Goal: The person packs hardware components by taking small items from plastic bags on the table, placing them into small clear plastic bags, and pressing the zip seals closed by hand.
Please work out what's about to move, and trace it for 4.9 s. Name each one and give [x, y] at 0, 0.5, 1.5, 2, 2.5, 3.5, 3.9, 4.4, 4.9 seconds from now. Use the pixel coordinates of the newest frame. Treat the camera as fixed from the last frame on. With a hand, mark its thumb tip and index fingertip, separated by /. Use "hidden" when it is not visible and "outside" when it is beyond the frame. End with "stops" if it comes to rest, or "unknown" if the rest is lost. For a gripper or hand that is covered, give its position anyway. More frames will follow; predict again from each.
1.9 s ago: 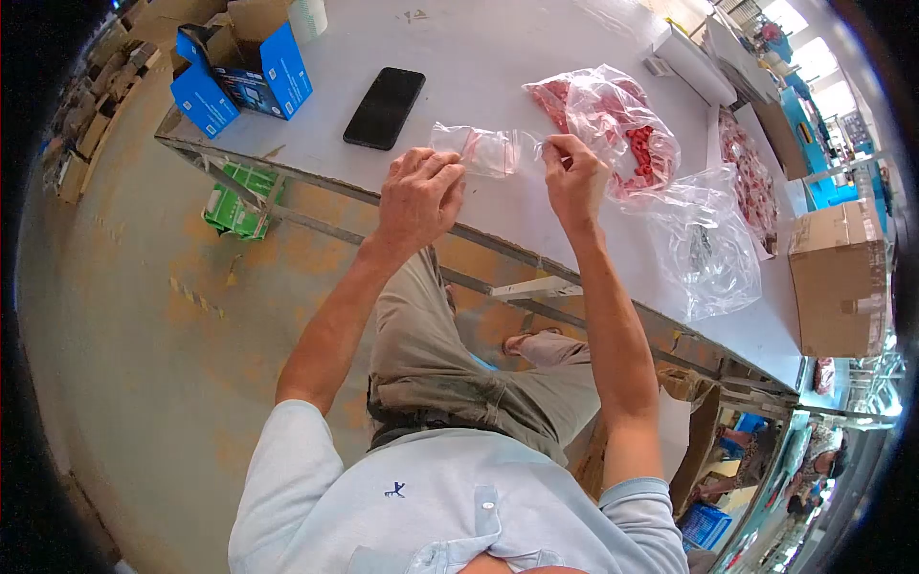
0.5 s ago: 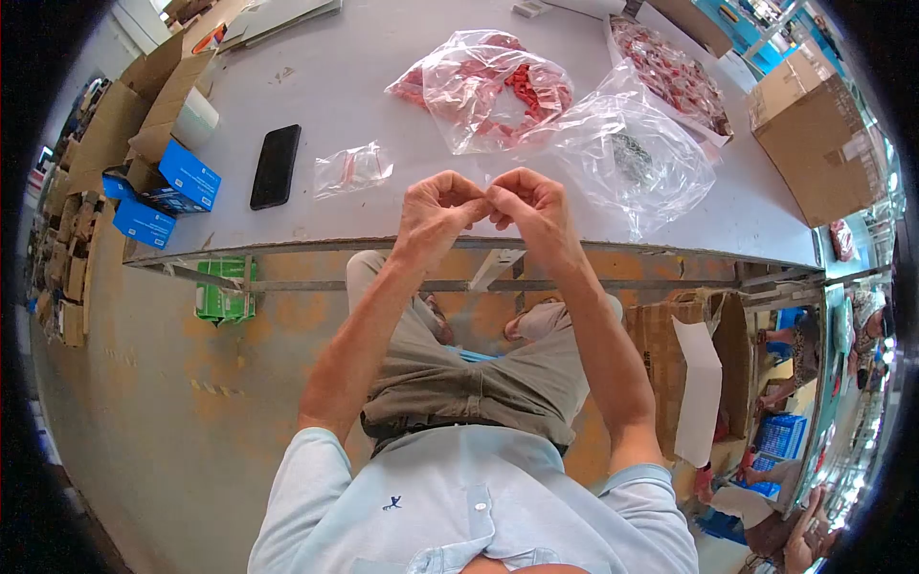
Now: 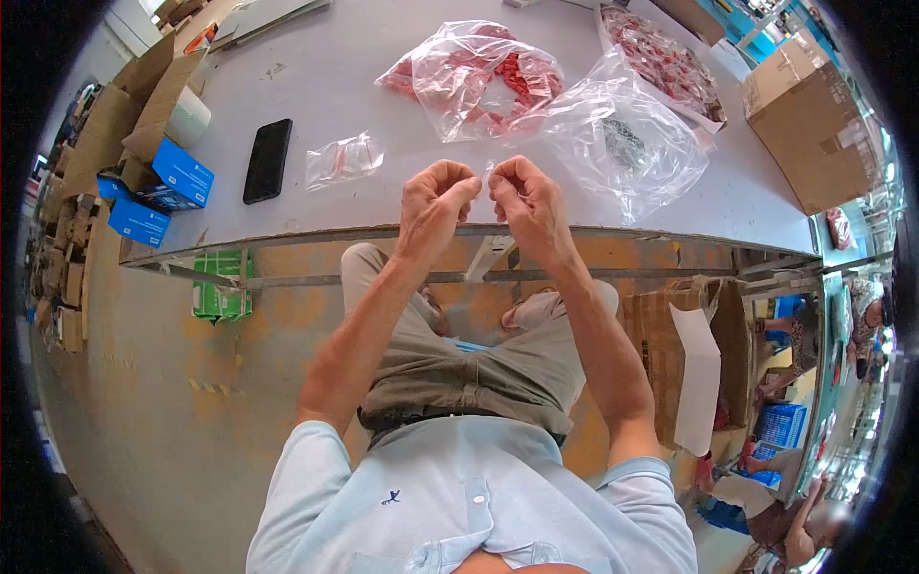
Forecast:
small clear zip bag: [484, 175] [487, 177] [496, 181] [494, 188] [502, 182] [521, 178] [523, 172] stops
left hand: [474, 180]/[476, 185] [476, 182]/[475, 189] [486, 185]/[484, 183] [485, 195]/[487, 196] [480, 192]/[486, 183] [510, 190]/[511, 183] [506, 183]/[508, 178] stops
right hand: [495, 178]/[492, 185] [498, 176]/[490, 186] [504, 183]/[506, 185] [503, 200]/[509, 201] [512, 190]/[514, 197] [617, 151]/[605, 148] [609, 123]/[608, 119] [618, 122]/[615, 121] [614, 124]/[612, 126]

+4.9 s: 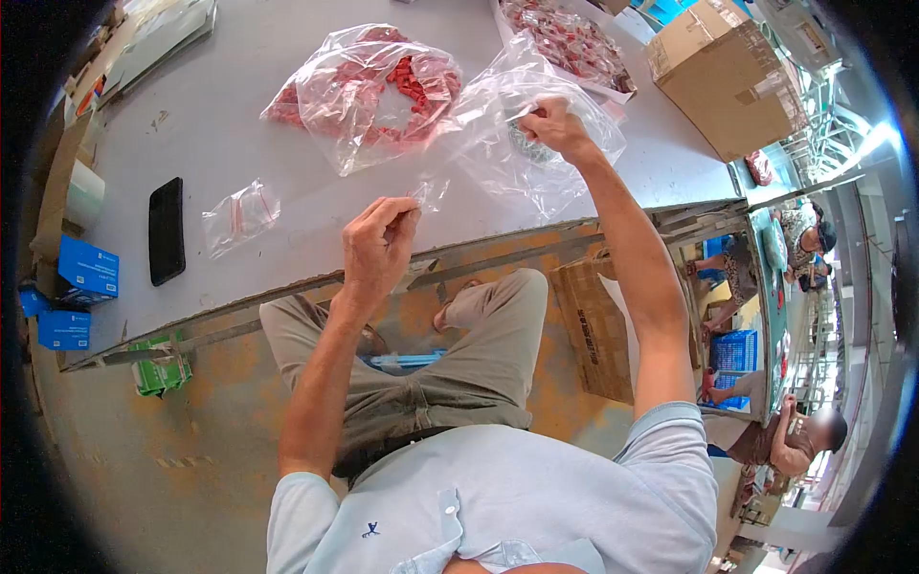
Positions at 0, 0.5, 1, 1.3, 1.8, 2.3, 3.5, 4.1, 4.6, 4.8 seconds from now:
small clear zip bag: [431, 194] [427, 196] [436, 197] [433, 193] [425, 196] [429, 194] [384, 191] [375, 188] [381, 193] [383, 189]
left hand: [414, 210]/[414, 203] [422, 214]/[422, 207] [431, 221]/[434, 214] [434, 211]/[436, 205] [415, 208]/[415, 201] [416, 209]/[417, 202] [375, 205]/[375, 198] stops
right hand: [522, 118]/[520, 120] [455, 200]/[447, 196] [446, 188]/[443, 188] [447, 191]/[436, 186] [544, 123]/[536, 119] [518, 114]/[518, 112] [400, 87]/[392, 81] [374, 135]/[377, 131] [382, 157]/[387, 152] [396, 93]/[391, 91]

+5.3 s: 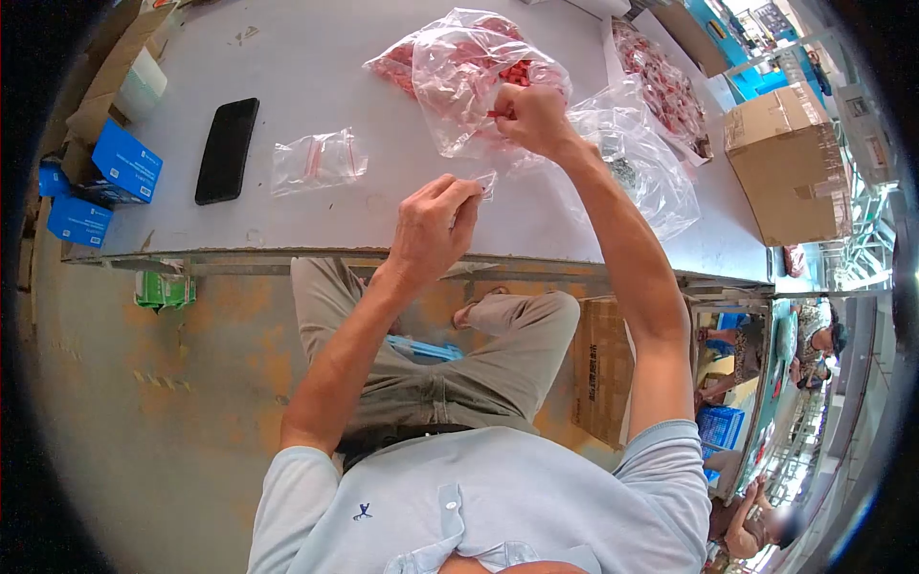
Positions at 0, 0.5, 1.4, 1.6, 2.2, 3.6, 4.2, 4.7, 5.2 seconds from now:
small clear zip bag: [485, 185] [485, 191] [501, 211] [500, 217] [517, 245] [528, 319] [506, 299] [508, 297] [704, 107]
red plastic wall plug: [492, 113] [488, 185] hidden hidden hidden hidden hidden hidden hidden
left hand: [476, 196]/[477, 191] [478, 204]/[484, 193] [489, 218]/[492, 211] [492, 212]/[490, 198] [509, 238]/[510, 237] [519, 304]/[521, 302] [495, 289]/[500, 287] [497, 291]/[499, 289] [420, 219]/[417, 222]
right hand: [503, 116]/[500, 109] [497, 191]/[503, 196] [512, 200]/[509, 194] [517, 204]/[513, 203] [529, 245]/[524, 238] [553, 312]/[546, 303] [526, 291]/[525, 289] [523, 304]/[523, 298] [711, 97]/[708, 92]

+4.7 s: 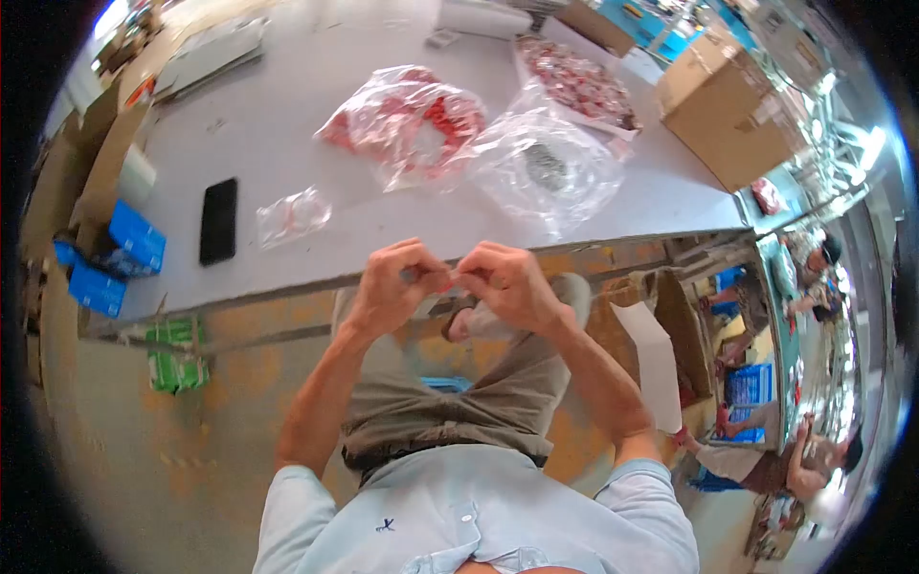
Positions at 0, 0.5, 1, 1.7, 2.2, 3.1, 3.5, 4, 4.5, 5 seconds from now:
small clear zip bag: [451, 277] [599, 82] hidden hidden hidden hidden hidden hidden hidden hidden
small clear zip bag: hidden hidden hidden [320, 201] [328, 178] [425, 196] [450, 206] [457, 209] [456, 209] [464, 202]
left hand: [442, 275]/[443, 273] [375, 238]/[373, 241] [289, 234]/[285, 229] [293, 233]/[290, 225] [294, 231]/[289, 221] [420, 198]/[408, 205] [452, 211]/[440, 214] [450, 214]/[448, 215] [454, 214]/[450, 215] [458, 210]/[458, 214]
right hand: [463, 278]/[462, 274] [601, 71]/[599, 67] [387, 193]/[378, 191] [332, 184]/[329, 183] [338, 168]/[338, 163] [453, 199]/[451, 190] [458, 203]/[454, 207] [467, 205]/[466, 206] stops

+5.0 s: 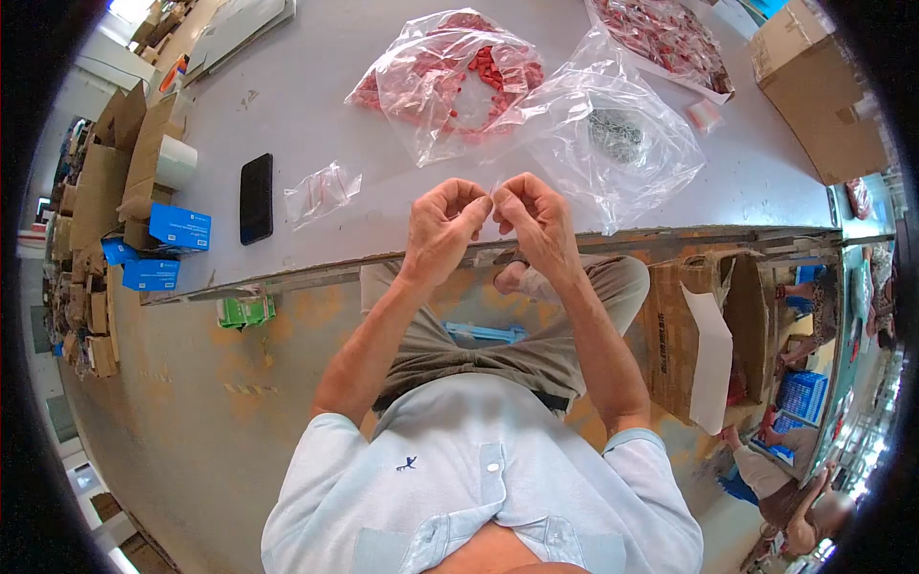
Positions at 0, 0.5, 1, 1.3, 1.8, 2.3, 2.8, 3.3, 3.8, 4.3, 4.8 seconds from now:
small clear zip bag: [494, 191] [490, 188] [481, 178] [485, 182] [490, 199] [494, 196] [501, 199] [502, 209] [500, 200] [506, 206] [512, 194]
left hand: [486, 201]/[487, 204] [481, 197]/[481, 199] [475, 188]/[474, 191] [478, 197]/[478, 195] [480, 207]/[483, 203] [483, 196]/[482, 200] [496, 207]/[494, 205] [491, 202]/[486, 202] [488, 209]/[492, 202] [492, 230]/[495, 226] [499, 209]/[499, 202]
right hand: [500, 195]/[497, 201] [499, 194]/[503, 198] [492, 192]/[491, 194] [494, 190]/[493, 193] [495, 201]/[495, 201] [502, 200]/[506, 200] [509, 201]/[509, 203] [513, 209]/[519, 211] [515, 201]/[518, 202] [518, 209]/[521, 212] [620, 127]/[616, 118]

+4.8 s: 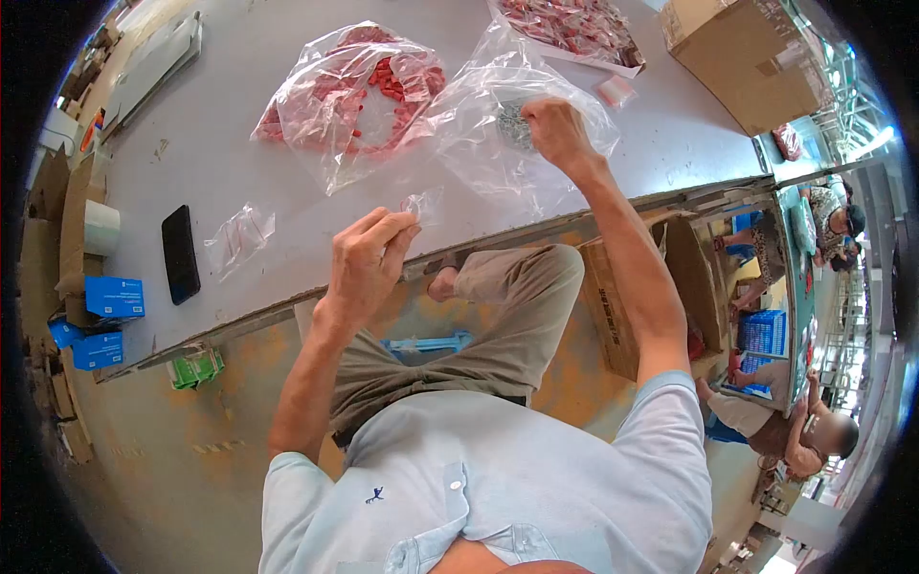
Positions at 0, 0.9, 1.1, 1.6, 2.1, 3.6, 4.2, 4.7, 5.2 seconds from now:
small clear zip bag: [422, 208] [434, 196] [435, 194] [436, 191] [427, 195] [372, 204] [365, 205] [352, 200] [354, 203]
small metal screw: hidden [522, 121] [521, 122] [484, 167] [438, 187] hidden hidden hidden hidden
red plastic wall plug: hidden hidden hidden hidden hidden hidden hidden [337, 183] [357, 207]
left hand: [412, 226]/[410, 219] [428, 214]/[427, 207] [430, 212]/[429, 205] [433, 209]/[432, 200] [429, 216]/[429, 206] [364, 218]/[362, 211] [356, 220]/[356, 212] stops
right hand: [528, 118]/[523, 109] [519, 122]/[518, 122] [519, 127]/[518, 125] [485, 172]/[477, 170] [439, 195]/[433, 185] [388, 102]/[377, 97] [359, 126]/[350, 123] [340, 176]/[331, 154] [371, 128]/[371, 118]

